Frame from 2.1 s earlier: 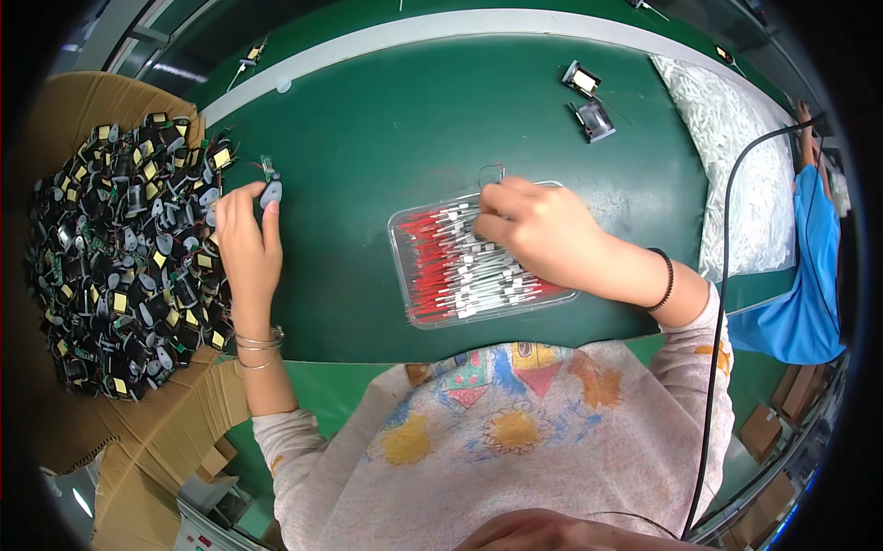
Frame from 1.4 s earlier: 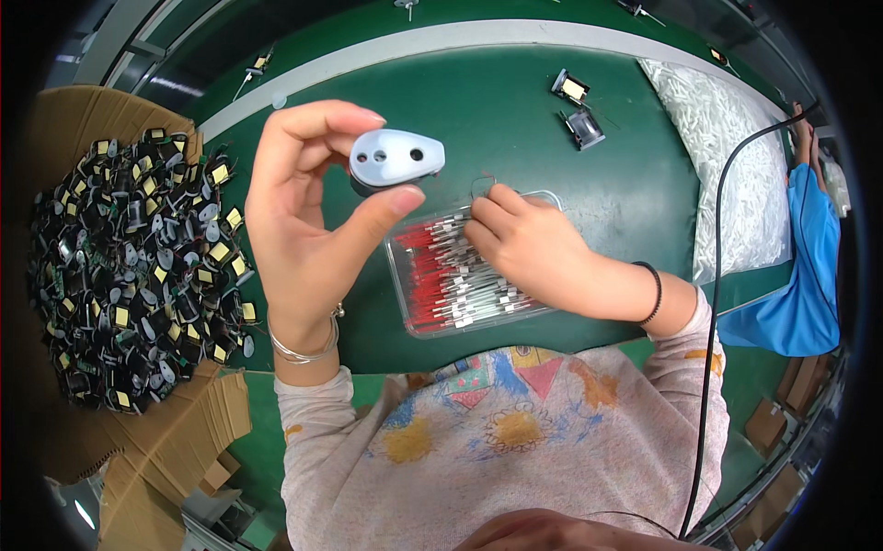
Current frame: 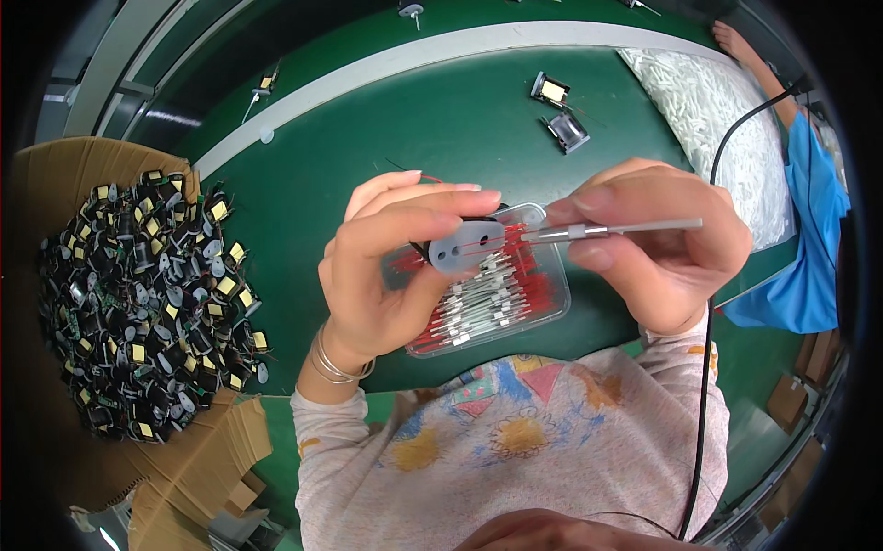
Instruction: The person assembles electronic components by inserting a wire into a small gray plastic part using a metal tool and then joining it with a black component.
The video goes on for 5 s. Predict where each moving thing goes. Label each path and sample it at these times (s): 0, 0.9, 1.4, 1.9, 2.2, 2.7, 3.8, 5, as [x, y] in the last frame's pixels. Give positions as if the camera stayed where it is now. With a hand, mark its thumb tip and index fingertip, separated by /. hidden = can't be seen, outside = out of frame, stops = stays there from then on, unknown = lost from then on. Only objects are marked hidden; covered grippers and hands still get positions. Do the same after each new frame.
black component with gray oval cap: [465, 245] [434, 239] [428, 237] [429, 242] [434, 258] [451, 278] outside outside
black component with gray oval cap: hidden hidden hidden hidden hidden hidden [214, 247] [399, 278]
thin white tube with red wires: [593, 231] [542, 290] [543, 287] [560, 281] hidden hidden hidden [516, 7]
left hand: [477, 252]/[449, 217] [460, 238]/[435, 216] [460, 235]/[428, 212] [465, 243]/[434, 223] [471, 264]/[447, 224] [476, 297]/[429, 283] [225, 271]/[228, 254] [403, 333]/[410, 264]
right hand: [570, 250]/[594, 204] [539, 308]/[551, 284] [551, 310]/[555, 286] [540, 288]/[549, 268] [519, 263]/[517, 249] [539, 305]/[514, 264] [472, 2]/[468, 3] [525, 212]/[519, 197]

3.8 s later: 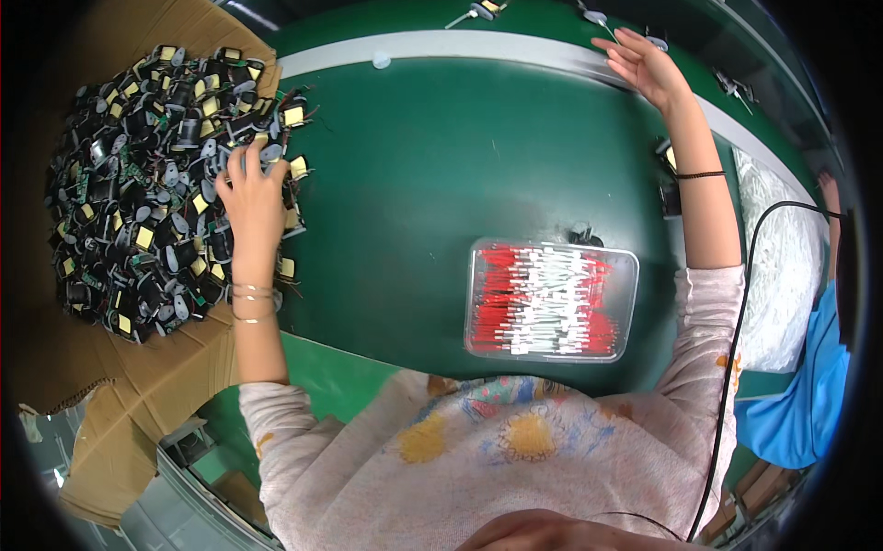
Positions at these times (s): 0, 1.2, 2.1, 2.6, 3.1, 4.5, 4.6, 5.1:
black component with gray oval cap: [269, 156] [548, 300] [584, 336] [599, 319] [616, 293] [633, 288] [634, 288] [639, 296]
thin white tube with red wires: hidden [727, 104] [727, 104] [736, 276] [760, 129] stops
thin white tube with red wires: hidden [638, 261] [664, 307] [750, 288] [707, 327] [686, 362] [686, 363] [685, 385]
left hand: [271, 185]/[282, 168] [501, 338]/[540, 275] [546, 392]/[582, 319] [586, 371]/[618, 314] [607, 283]/[621, 258] [596, 261]/[610, 254] [594, 260]/[607, 252] [595, 265]/[609, 259]
right hand: [623, 33]/[615, 30] [645, 268]/[654, 258] [629, 311]/[648, 291] [737, 296]/[767, 273] [691, 327]/[723, 310] [642, 356]/[669, 353] [642, 359]/[669, 353] [632, 340]/[661, 333]

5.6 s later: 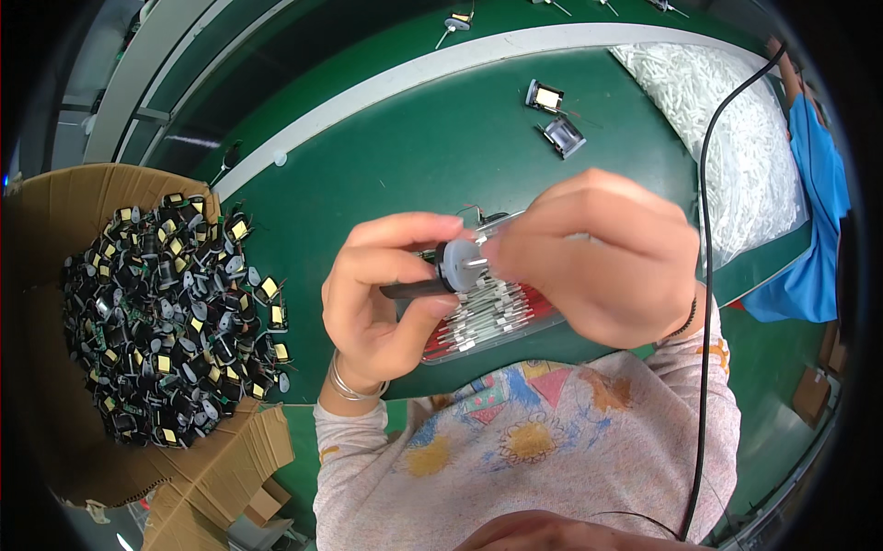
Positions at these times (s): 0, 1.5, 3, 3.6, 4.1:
black component with gray oval cap: [454, 267] hidden [474, 32] stops
black component with gray oval cap: hidden [265, 286] [383, 250] [458, 299] [448, 288]
thin white tube with red wires: [477, 263] hidden [464, 49] stops
thin white tube with red wires: hidden hidden [483, 197] [499, 248] [512, 243]
left hand: [458, 290]/[417, 267] [279, 304]/[265, 288] [412, 288]/[390, 225] [455, 352]/[482, 280] [448, 345]/[473, 262]
right hand: [533, 261]/[507, 250] [453, 19]/[467, 2] [479, 220]/[467, 208] [493, 212]/[459, 224] [495, 258]/[476, 246]

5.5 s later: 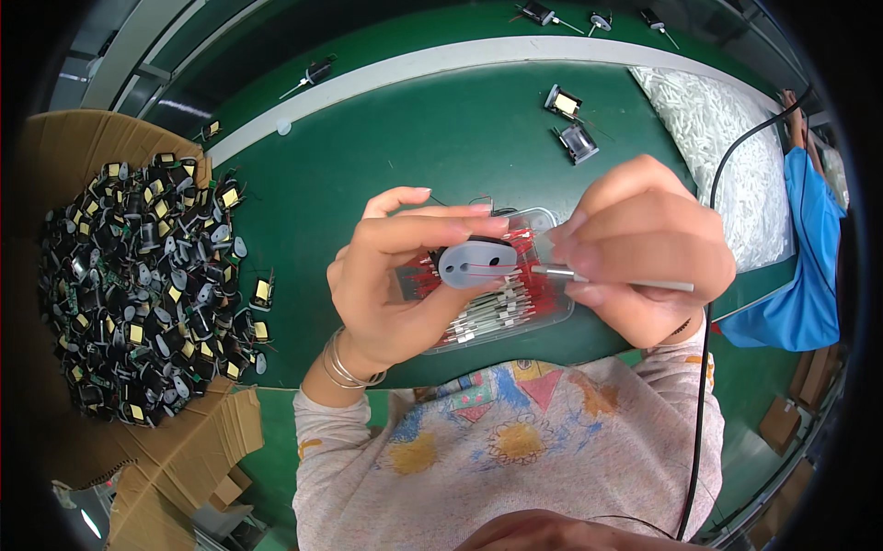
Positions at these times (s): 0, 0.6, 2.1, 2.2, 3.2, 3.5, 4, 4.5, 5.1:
black component with gray oval cap: [476, 262] [499, 261] [511, 258] [512, 257] [518, 258] [511, 257] [536, 264] [516, 261] [441, 255]
thin white tube with red wires: [586, 278] [601, 274] [604, 302] [605, 301] [569, 298] [569, 297] [596, 278] [606, 259] [548, 42]
left hand: [499, 270]/[456, 228] [491, 262]/[460, 235] [471, 253]/[445, 232] [471, 254]/[446, 233] [466, 251]/[442, 232] [460, 254]/[441, 230] [484, 265]/[476, 228] [473, 280]/[452, 264] [483, 276]/[453, 260]
right hand: [567, 290]/[578, 268] [572, 277]/[587, 257] [553, 287]/[553, 271] [553, 287]/[554, 271] [554, 309]/[544, 294] [550, 306]/[538, 290] [540, 272]/[535, 264] [549, 267]/[530, 253] [525, 254]/[502, 251]

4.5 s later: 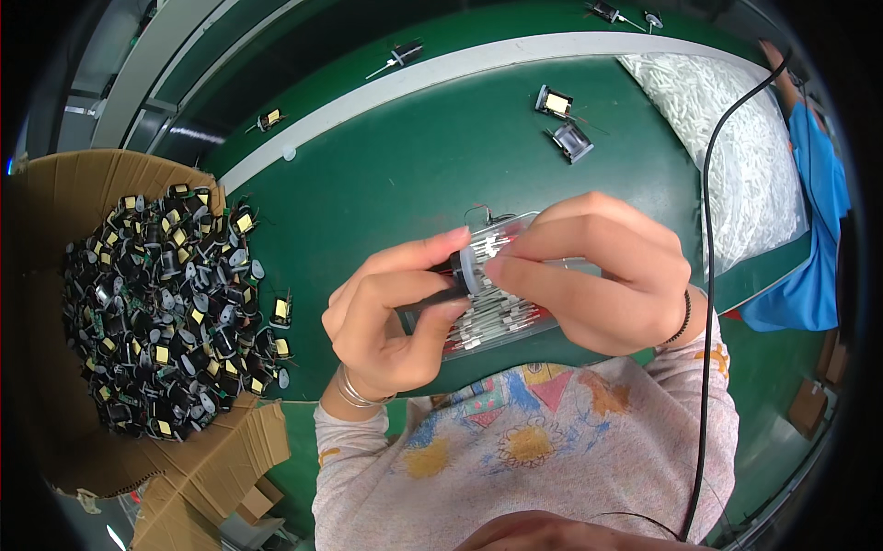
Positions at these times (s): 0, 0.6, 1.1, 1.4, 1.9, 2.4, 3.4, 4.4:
black component with gray oval cap: [462, 273] [443, 269] [489, 6] [520, 5] [599, 11] stops
black component with gray oval cap: hidden hidden hidden [238, 258] [296, 213] [447, 289] [448, 227] [459, 252]
thin white tube with red wires: [552, 263] [519, 45] [508, 11] [516, 17] [536, 32] stops
thin white tube with red wires: hidden hidden hidden hidden hidden [492, 236] [591, 156] [540, 298]
left hand: [463, 289]/[438, 275] [471, 285]/[438, 272] [293, 229]/[269, 222] [263, 272]/[252, 254] [315, 216]/[288, 193] [461, 337]/[462, 275] [472, 262]/[460, 210] [476, 257]/[442, 228]
right hand: [534, 271]/[508, 260] [509, 260]/[478, 260] [524, 12]/[517, 8] [528, 28]/[519, 23] [501, 270]/[494, 261] [531, 228]/[523, 214] [583, 172]/[583, 122] [531, 300]/[537, 267]

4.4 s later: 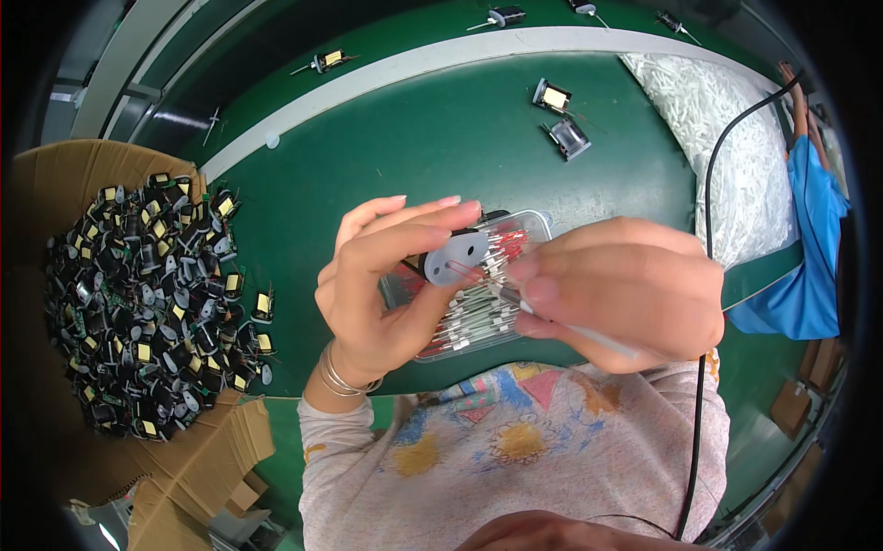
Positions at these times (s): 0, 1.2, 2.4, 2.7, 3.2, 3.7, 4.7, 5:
black component with gray oval cap: [454, 258] [447, 266] [444, 263] [421, 56] [432, 14] stops
black component with gray oval cap: hidden hidden hidden hidden hidden [252, 176] [336, 241] [345, 242]
thin white tube with red wires: [600, 21] [600, 21] [600, 21] [437, 52] [647, 43] stops
thin white tube with red wires: [541, 313] [539, 315] [446, 66] [435, 47] [458, 27] stops
left hand: [470, 261]/[437, 232] [458, 264]/[428, 243] [460, 278]/[417, 266] [362, 165]/[322, 128] [220, 223]/[204, 217] [268, 182]/[241, 174] [378, 272]/[354, 210] [385, 272]/[368, 210]
right hand: [528, 311]/[541, 281] [516, 309]/[523, 284] [504, 253]/[485, 250] [450, 44]/[444, 37] [487, 24]/[468, 17] [482, 267]/[473, 261] [467, 271]/[458, 257] [450, 280]/[449, 269]

